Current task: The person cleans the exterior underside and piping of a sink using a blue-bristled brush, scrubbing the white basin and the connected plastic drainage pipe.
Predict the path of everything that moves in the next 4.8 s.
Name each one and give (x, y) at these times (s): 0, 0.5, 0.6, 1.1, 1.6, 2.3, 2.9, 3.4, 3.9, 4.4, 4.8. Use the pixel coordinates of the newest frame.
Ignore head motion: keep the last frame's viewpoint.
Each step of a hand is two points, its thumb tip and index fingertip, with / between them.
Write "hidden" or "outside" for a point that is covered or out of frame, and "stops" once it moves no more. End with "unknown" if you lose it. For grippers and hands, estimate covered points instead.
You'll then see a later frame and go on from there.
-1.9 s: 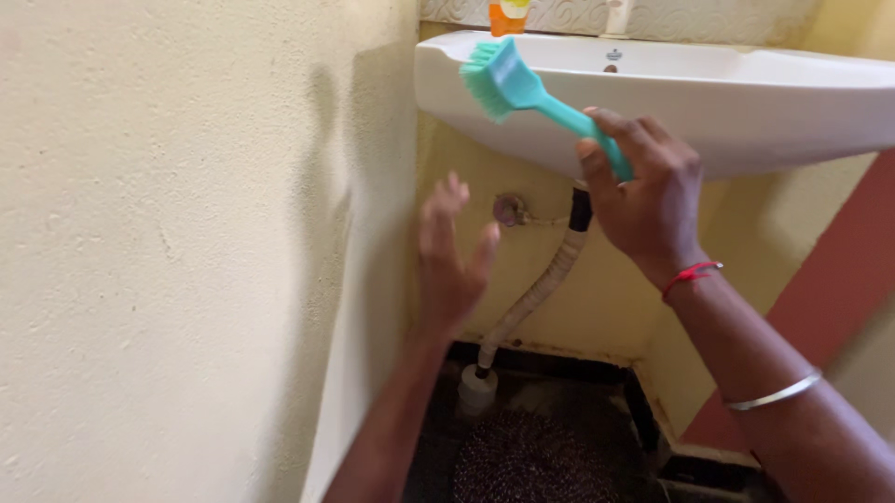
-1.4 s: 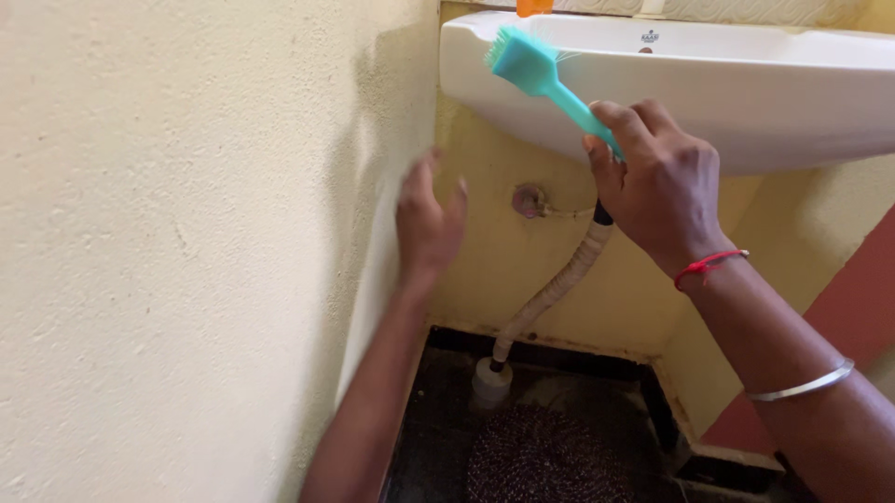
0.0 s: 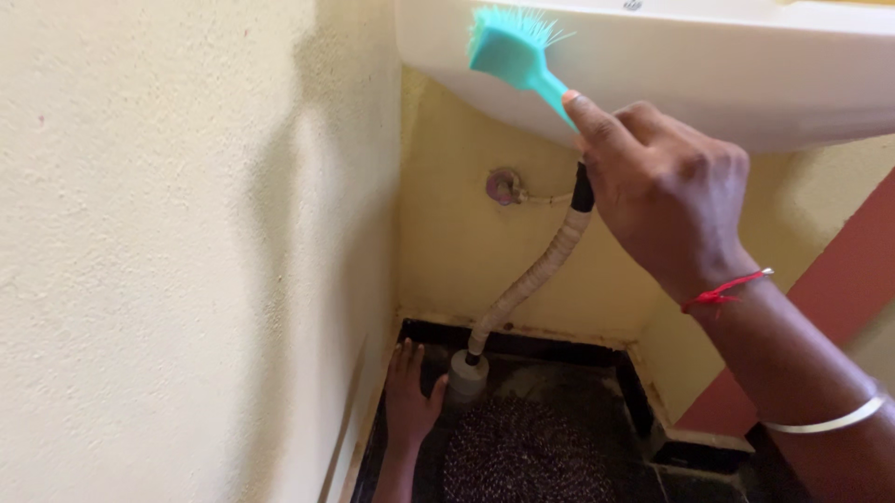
turquoise scrub brush: (545, 85) (528, 92) (502, 113) (482, 52) (469, 39) (430, 65) (437, 67) (482, 100) (449, 107) (455, 44) (461, 98)
left hand: (444, 374)/(418, 345) (450, 409)/(421, 368) (451, 415)/(423, 373) (446, 403)/(410, 365) (439, 400)/(411, 365) (445, 403)/(414, 366) (446, 405)/(413, 365) (445, 408)/(412, 371) stops
right hand: (579, 135)/(569, 99) (560, 145)/(548, 105) (543, 160)/(525, 119) (521, 98)/(497, 60) (504, 87)/(481, 50) (467, 100)/(442, 65) (470, 105)/(451, 76) (513, 152)/(493, 101) (496, 142)/(464, 109) (498, 96)/(470, 53) (504, 138)/(474, 100)

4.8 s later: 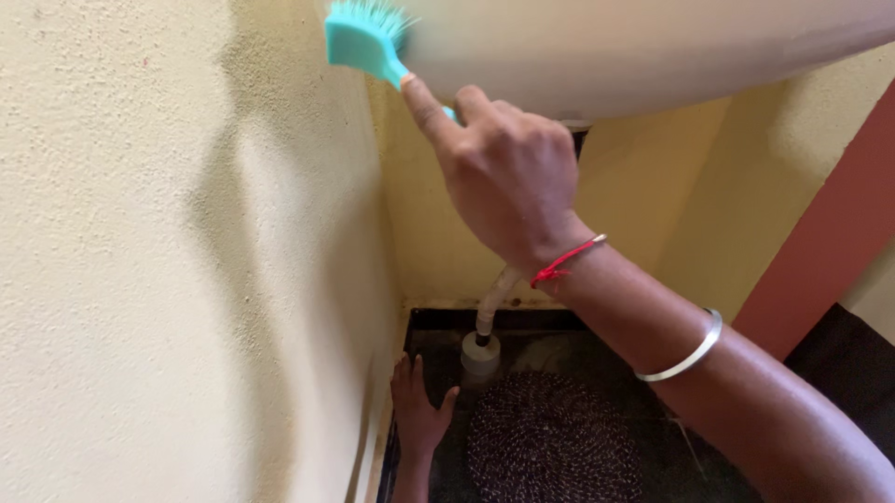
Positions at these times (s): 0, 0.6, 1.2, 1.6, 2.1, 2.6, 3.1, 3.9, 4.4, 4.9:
turquoise scrub brush: (394, 73) (363, 25) (359, 94) (342, 65) (354, 98) (353, 79) (362, 111) (357, 97) (370, 55) (344, 91)
right hand: (449, 108)/(409, 73) (430, 77)/(380, 36) (417, 118)/(369, 88) (402, 92)/(360, 64) (415, 126)/(366, 94) (404, 108)/(371, 77) (406, 133)/(376, 102) (402, 119)/(377, 86) (402, 107)/(391, 69) (387, 118)/(367, 77)

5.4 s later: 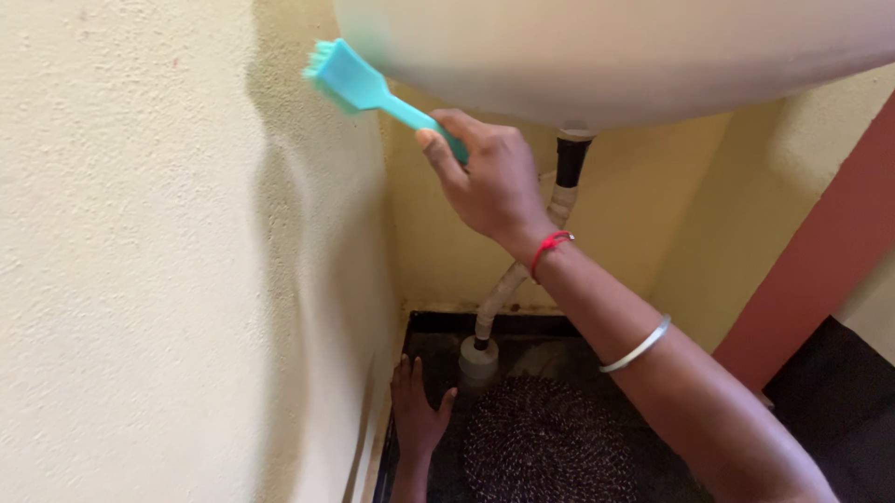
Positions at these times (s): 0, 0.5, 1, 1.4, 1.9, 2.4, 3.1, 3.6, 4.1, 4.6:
turquoise scrub brush: (390, 103) (370, 83) (429, 74) (427, 70) (355, 95) (375, 76) (382, 94) (417, 93) (542, 126) (843, 123)
right hand: (421, 135)/(427, 124) (384, 135)/(391, 134) (423, 140)/(437, 110) (430, 153)/(437, 118) (378, 170)/(377, 138) (384, 139)/(386, 138) (398, 154)/(397, 178) (428, 146)/(438, 179) (573, 167)/(571, 206) (839, 187)/(777, 210)

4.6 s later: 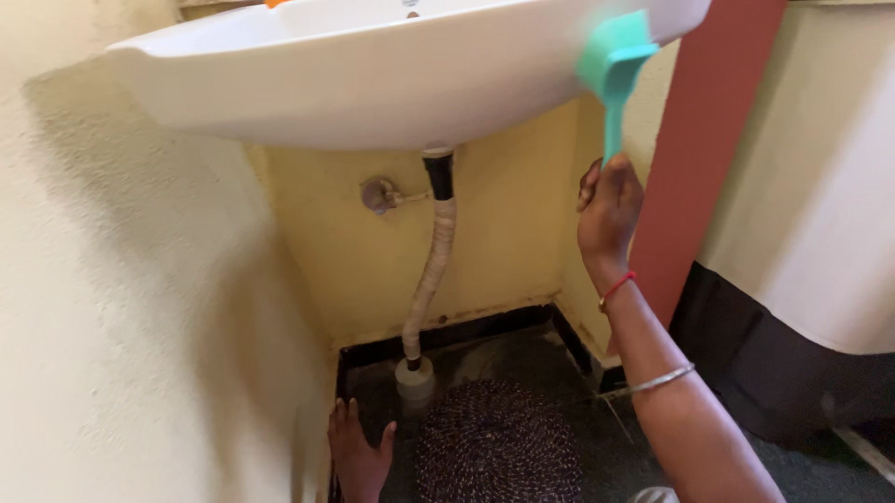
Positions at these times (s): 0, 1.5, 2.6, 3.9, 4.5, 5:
turquoise scrub brush: (614, 108) (654, 139) (629, 132) (888, 263) (883, 296) (627, 224)
left hand: (390, 419)/(349, 402) (389, 424)/(351, 405) (386, 425)/(350, 408) (617, 339)/(590, 293) (753, 323)/(749, 246) (512, 241)/(494, 172)
right hand: (625, 159)/(595, 187) (676, 166)/(653, 174) (639, 165)/(632, 171) (859, 311)/(826, 306) outside/(848, 352) (643, 265)/(627, 271)

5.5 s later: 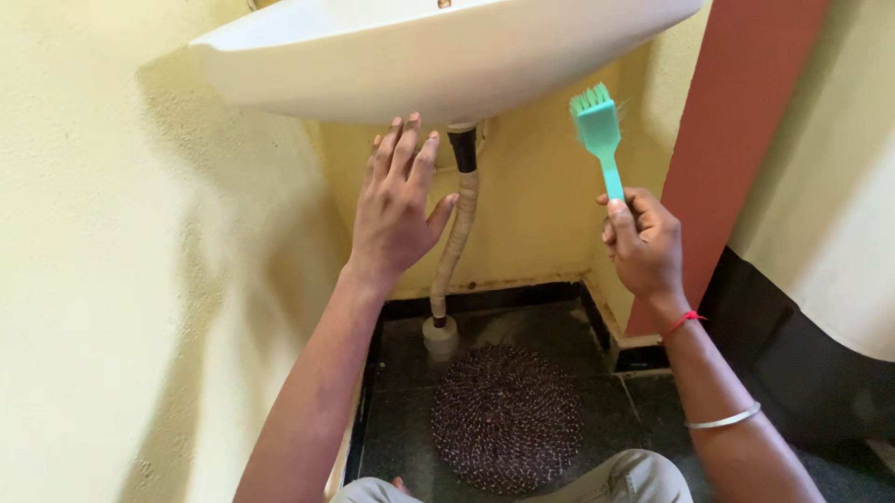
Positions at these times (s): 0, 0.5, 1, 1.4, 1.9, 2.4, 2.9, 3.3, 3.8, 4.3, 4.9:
turquoise scrub brush: (607, 161) (584, 125) (519, 146) (516, 146) (521, 148) (466, 162) (475, 145) (474, 150) (446, 159) (451, 160) (441, 171)
left hand: (451, 197)/(432, 134) (410, 198)/(377, 148) (387, 242)/(348, 204) (391, 251)/(358, 216) (395, 263)/(367, 230) (445, 253)/(425, 219) (466, 262)/(452, 232) (453, 266)/(439, 239) (441, 280)/(426, 257) (397, 339)/(368, 318) (399, 327)/(380, 307)
right hand: (612, 201)/(602, 205) (585, 151)/(592, 170) (521, 171)/(536, 177) (517, 165)/(527, 170) (518, 161)/(532, 167) (465, 185)/(463, 194) (473, 174)/(468, 186) (469, 178)/(461, 183) (441, 180)/(439, 187) (445, 181)/(441, 187) (434, 199)/(436, 206)

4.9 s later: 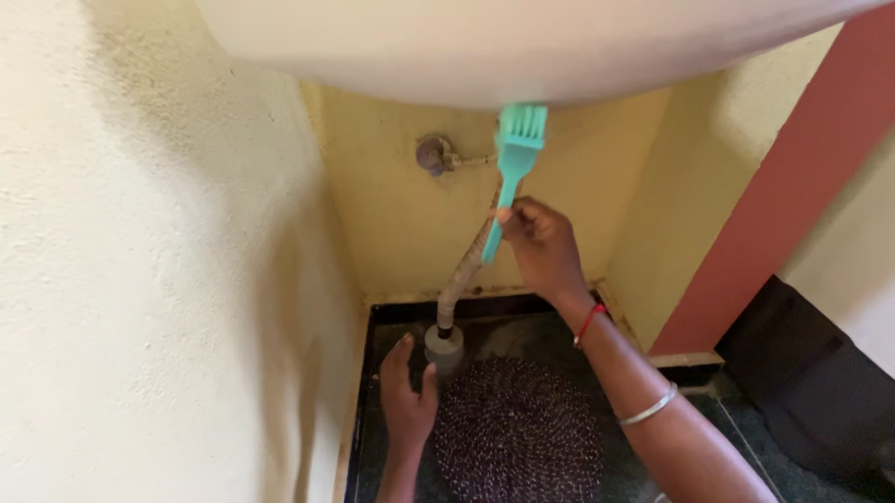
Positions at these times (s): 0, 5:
turquoise scrub brush: (510, 179) (490, 136)
left hand: (432, 361)/(410, 334) (467, 167)/(454, 175)
right hand: (499, 214)/(497, 222) outside

